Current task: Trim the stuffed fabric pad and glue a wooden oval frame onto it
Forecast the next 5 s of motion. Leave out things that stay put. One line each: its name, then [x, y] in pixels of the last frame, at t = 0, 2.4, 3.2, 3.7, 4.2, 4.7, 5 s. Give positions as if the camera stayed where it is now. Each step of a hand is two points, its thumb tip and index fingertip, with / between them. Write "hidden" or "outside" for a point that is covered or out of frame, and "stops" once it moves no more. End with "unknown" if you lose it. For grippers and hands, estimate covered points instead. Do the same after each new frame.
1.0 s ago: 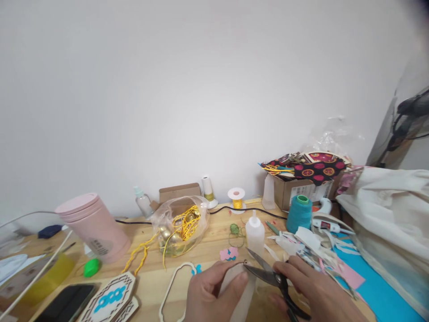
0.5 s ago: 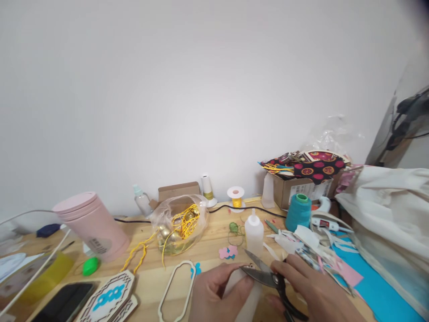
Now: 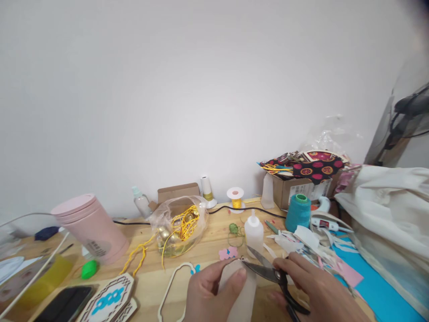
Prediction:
black-handled scissors: [276, 276] [319, 271] [299, 288] [277, 277] [277, 278] [290, 265] [286, 267]
white stuffed fabric pad: [240, 290] hidden [262, 313] [244, 305] [243, 304] stops
right hand: [284, 287]/[271, 274] [289, 264]/[280, 250] [278, 282]/[268, 265] [284, 290]/[269, 265] [282, 283]/[271, 274] [284, 269]/[278, 256] [280, 275]/[276, 261]

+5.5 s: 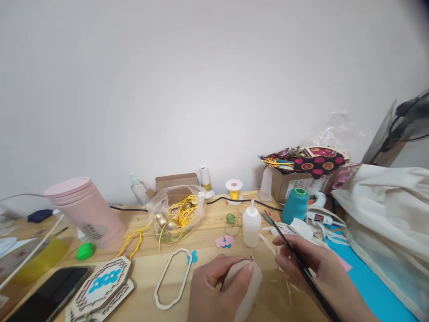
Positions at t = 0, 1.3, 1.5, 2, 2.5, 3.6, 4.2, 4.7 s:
black-handled scissors: [296, 258] [296, 274] [303, 266] [279, 262] [273, 267] [278, 261] [304, 253] [315, 244]
white stuffed fabric pad: [243, 288] [258, 301] [252, 296] [240, 287] [232, 282] [233, 283] [195, 285] [201, 285]
left hand: [253, 265]/[255, 267] [265, 280]/[265, 287] [259, 269]/[257, 280] [248, 258]/[244, 257] [238, 252]/[234, 248] [239, 249]/[237, 247] [219, 249]/[235, 256] [216, 242]/[241, 255]
right hand: [274, 258]/[268, 250] [285, 264]/[274, 251] [281, 249]/[277, 241] [276, 274]/[267, 258] [272, 268]/[267, 256] [283, 260]/[282, 270] [281, 238]/[283, 246] [298, 231]/[292, 231]

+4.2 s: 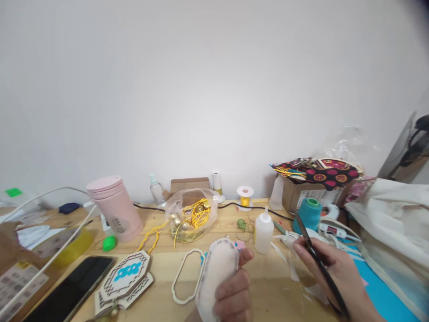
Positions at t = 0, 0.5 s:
black-handled scissors: [318, 261] [330, 253]
right hand: [295, 245]/[296, 253] [312, 239]/[306, 239]

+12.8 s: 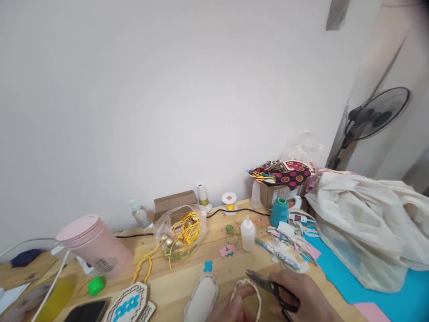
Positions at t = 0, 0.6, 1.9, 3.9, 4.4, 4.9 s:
black-handled scissors: [273, 288] [287, 274] [208, 278] [216, 287] [226, 295] [294, 271]
wooden oval frame: hidden [222, 290] [186, 272] [196, 277] [207, 286] [227, 303]
right hand: [277, 300]/[271, 288] [275, 279]/[274, 268] [270, 265]/[261, 264] [273, 238]/[269, 242] [242, 300]/[228, 281] [286, 307]/[279, 268]

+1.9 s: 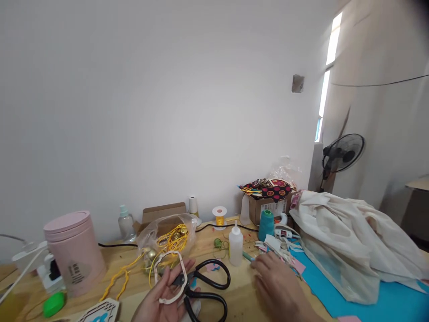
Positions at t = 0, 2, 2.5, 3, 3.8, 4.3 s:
black-handled scissors: [192, 285] [199, 295] [209, 306] [277, 275] [268, 298] [268, 300]
wooden oval frame: [170, 276] [179, 284] [191, 290] [210, 305] [230, 308] [231, 310]
left hand: [183, 269]/[189, 256] [188, 272]/[199, 266] [195, 274]/[211, 273] [221, 297]/[227, 292] [249, 301]/[248, 301] [251, 304]/[251, 313]
right hand: [256, 275]/[248, 275] [260, 250]/[256, 254] [226, 316]/[213, 293] [271, 315]/[264, 274] [268, 312]/[266, 294] [269, 313]/[267, 302]

